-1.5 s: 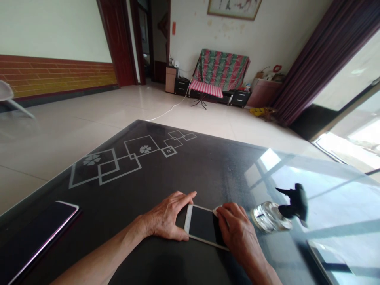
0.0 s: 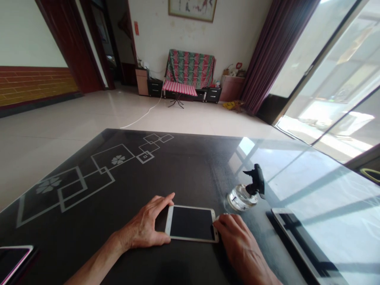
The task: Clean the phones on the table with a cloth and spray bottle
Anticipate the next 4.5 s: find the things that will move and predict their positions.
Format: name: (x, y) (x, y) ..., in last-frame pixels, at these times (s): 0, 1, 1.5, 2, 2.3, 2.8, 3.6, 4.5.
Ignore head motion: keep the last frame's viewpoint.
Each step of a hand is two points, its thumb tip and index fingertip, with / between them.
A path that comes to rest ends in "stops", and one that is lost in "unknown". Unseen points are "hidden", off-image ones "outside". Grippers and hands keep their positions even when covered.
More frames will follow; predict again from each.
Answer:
white smartphone: (192, 224) (190, 218) (190, 218) (192, 216) (190, 218) (191, 218) (189, 218) (187, 219)
small white cloth: (224, 215) (223, 221) (247, 235) (190, 213) (202, 210) (185, 214) (196, 205) (188, 204)
right hand: (219, 229)/(214, 232) (220, 238)/(213, 237) (214, 223)/(212, 232) (182, 227)/(180, 233) (208, 213)/(200, 214) (189, 221)/(181, 224) (202, 208)/(196, 203) (199, 213)/(188, 206)

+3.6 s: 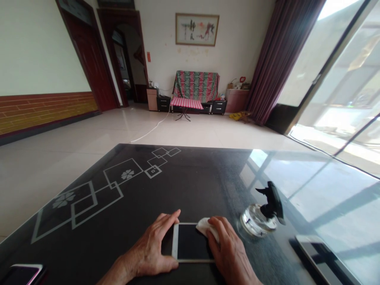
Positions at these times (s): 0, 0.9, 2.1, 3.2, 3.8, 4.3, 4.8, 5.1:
small white cloth: (205, 227) (196, 226) (191, 227) (181, 237) (192, 224) (187, 231) (184, 230) (184, 236)
left hand: (169, 261)/(180, 212) (169, 259)/(181, 211) (171, 258)/(182, 211) (171, 257)/(182, 210) (177, 253)/(182, 208) stops
right hand: (212, 231)/(205, 225) (209, 237)/(196, 228) (203, 237)/(192, 232) (195, 256)/(181, 250) (204, 236)/(191, 227) (198, 242)/(187, 233) (195, 237)/(185, 234) (195, 242)/(185, 241)

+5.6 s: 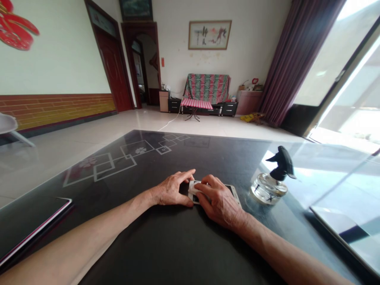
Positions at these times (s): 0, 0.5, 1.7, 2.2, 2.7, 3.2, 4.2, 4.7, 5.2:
small white cloth: (194, 188) (194, 184) (200, 189) (198, 184) (227, 193) (201, 183) (226, 198) (232, 201) (229, 194)
left hand: (192, 206)/(198, 171) (192, 206)/(199, 170) (193, 206)/(198, 170) (193, 205)/(198, 169) (193, 205)/(199, 170) (192, 205)/(198, 169) (189, 203)/(198, 171) (188, 204)/(199, 174) (184, 202)/(198, 173)
right hand: (199, 192)/(194, 191) (200, 187)/(193, 187) (207, 190)/(201, 193) (203, 186)/(196, 187) (234, 195)/(225, 194) (207, 184)/(200, 183) (233, 199)/(223, 200) (240, 201)/(231, 204) (236, 194)/(228, 195)

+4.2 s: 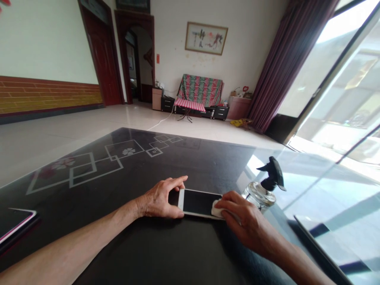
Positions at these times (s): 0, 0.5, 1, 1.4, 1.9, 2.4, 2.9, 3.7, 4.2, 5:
white smartphone: (203, 204) (204, 206) (201, 209) (201, 206) (203, 207) (201, 207) (203, 240) (202, 237) (209, 228) (201, 217)
small white cloth: (217, 208) (224, 211) (220, 203) (218, 206) (221, 208) (216, 211) (223, 239) (210, 221) (234, 206) (225, 210)
left hand: (179, 213)/(189, 178) (178, 214)/(191, 181) (173, 212)/(189, 180) (176, 209)/(190, 181) (177, 212)/(190, 182) (176, 218)/(191, 183) (169, 254)/(191, 202) (171, 251)/(191, 198) (170, 232)/(192, 208) (170, 230)/(184, 195)
right hand: (224, 210)/(214, 210) (232, 212)/(222, 214) (227, 203)/(219, 204) (226, 205)/(217, 206) (228, 206)/(219, 208) (224, 213)/(213, 213) (236, 243)/(224, 245) (218, 220)/(209, 220) (243, 214)/(235, 207) (235, 215)/(226, 210)

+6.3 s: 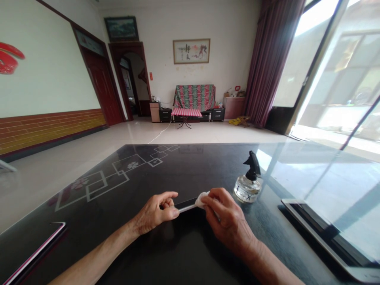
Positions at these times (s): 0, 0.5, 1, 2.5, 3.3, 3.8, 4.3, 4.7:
small white cloth: (202, 199) (209, 198) (214, 194) (205, 204) (213, 208) stops
left hand: (177, 210)/(180, 196) (177, 209)/(180, 196) (177, 209)/(180, 196) (170, 212)/(178, 199) (165, 227)/(176, 197) (169, 223)/(177, 191) (197, 227)/(199, 188) (194, 227)/(199, 190)
right hand: (210, 204)/(201, 200) (217, 202)/(209, 198) (219, 199)/(213, 194) (210, 214)/(201, 209) (220, 210)/(213, 208) stops

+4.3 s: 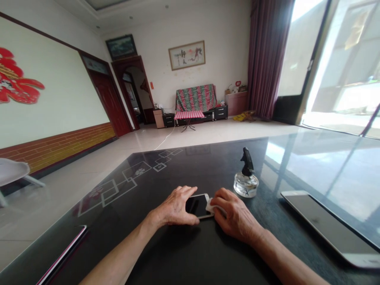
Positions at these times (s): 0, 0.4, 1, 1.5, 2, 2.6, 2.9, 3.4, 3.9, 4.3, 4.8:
white smartphone: (192, 208) (191, 209) (191, 208) (189, 206) (192, 204) (191, 204) (189, 202) stops
small white cloth: (210, 206) (210, 205) (209, 205) (211, 193) (213, 187) (212, 187) (209, 190) (211, 190) stops
left hand: (198, 223)/(199, 188) (195, 224)/(199, 189) (190, 223)/(198, 189) (185, 218)/(193, 183) (184, 216)/(193, 184) (186, 216)/(193, 185) (183, 213)/(191, 183) stops
right hand: (218, 207)/(211, 208) (217, 208)/(210, 208) (216, 208)/(210, 207) (218, 195)/(213, 195) (216, 190)/(212, 188) (215, 191)/(210, 189) (214, 192)/(208, 190) (215, 193)/(209, 192) (216, 198)/(208, 195) stops

